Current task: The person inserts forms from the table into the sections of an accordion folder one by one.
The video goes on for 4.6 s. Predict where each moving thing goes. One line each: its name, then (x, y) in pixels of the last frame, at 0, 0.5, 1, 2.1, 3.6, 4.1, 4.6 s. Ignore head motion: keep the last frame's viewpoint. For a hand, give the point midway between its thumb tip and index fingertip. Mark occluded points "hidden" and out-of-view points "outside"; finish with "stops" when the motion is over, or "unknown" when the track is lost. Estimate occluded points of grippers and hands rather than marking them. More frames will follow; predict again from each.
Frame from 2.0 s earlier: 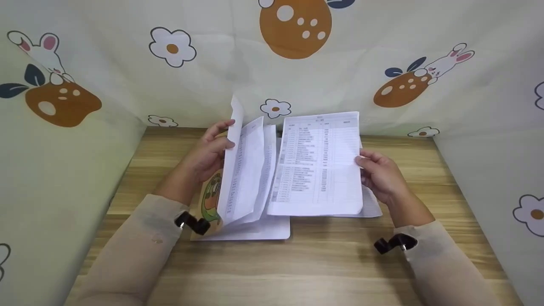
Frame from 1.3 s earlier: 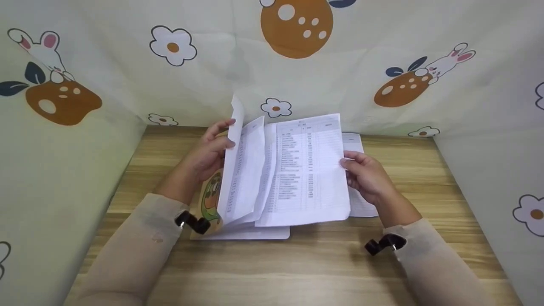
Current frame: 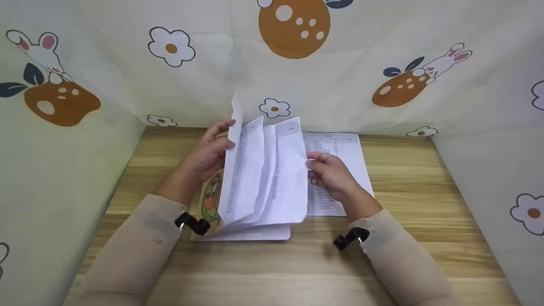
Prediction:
left hand: (232, 136) (232, 136) (230, 136) (228, 136) (218, 136) stops
right hand: (301, 162) (288, 163) (279, 164) (288, 163) (357, 167) (355, 172) (356, 172)

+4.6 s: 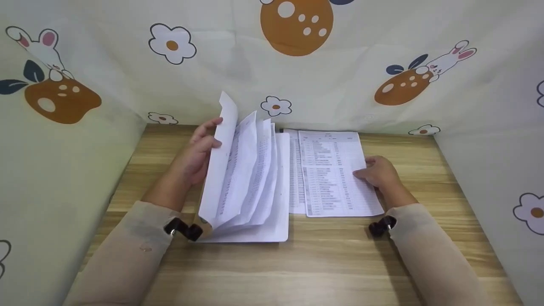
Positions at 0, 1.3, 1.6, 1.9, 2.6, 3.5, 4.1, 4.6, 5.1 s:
white printed form: (337, 173) (338, 171) (341, 168) (335, 167) (320, 171) (302, 180) (293, 177) (282, 179) (277, 182)
right hand: (358, 170) (366, 169) (367, 168) (365, 168) (354, 172) (331, 175) (323, 168) (311, 171) (292, 175)

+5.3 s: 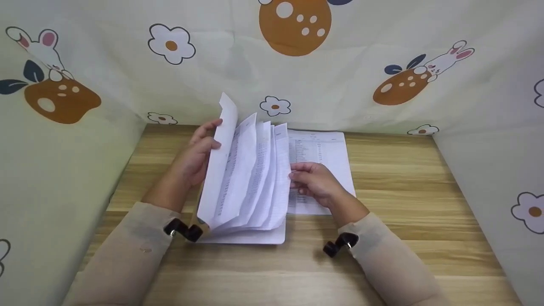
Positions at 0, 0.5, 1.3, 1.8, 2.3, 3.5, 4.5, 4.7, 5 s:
white printed form: (318, 171) (318, 171) (318, 171) (318, 171) (319, 172) (329, 168) (334, 168) (328, 171) (316, 176)
right hand: (285, 175) (277, 173) (299, 166) (327, 160) (334, 163) (358, 162) (366, 162) (360, 164) (349, 170)

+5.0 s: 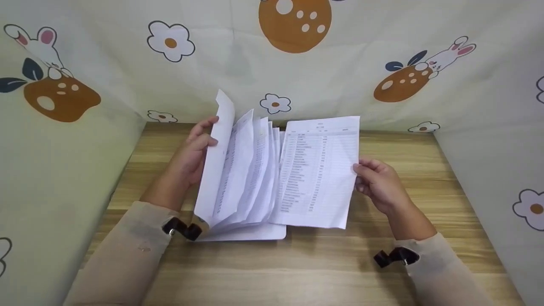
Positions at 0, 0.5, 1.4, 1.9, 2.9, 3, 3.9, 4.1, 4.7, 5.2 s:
tan cartoon accordion folder: (235, 181) (234, 181) (237, 181) (239, 182) (242, 182) (243, 182) (273, 181) (279, 182) (285, 183) (285, 182)
white printed form: (316, 173) (309, 174) (285, 179) (280, 181) (280, 183) (281, 184) hidden hidden hidden hidden
left hand: (214, 133) (213, 133) (217, 133) (220, 133) (223, 134) (225, 135) (253, 135) (260, 135) (278, 139) (293, 152)
right hand: (349, 167) (342, 171) (312, 167) (295, 164) (284, 162) (288, 162) (330, 152) (335, 150) stops

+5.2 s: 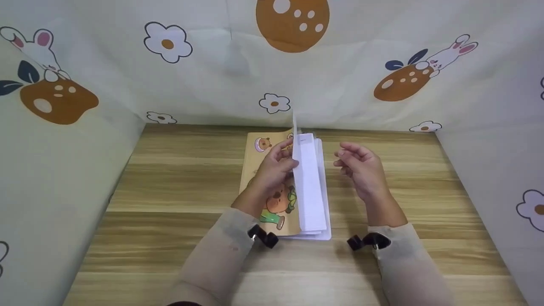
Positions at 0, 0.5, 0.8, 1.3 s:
left hand: (292, 152) (302, 162) stops

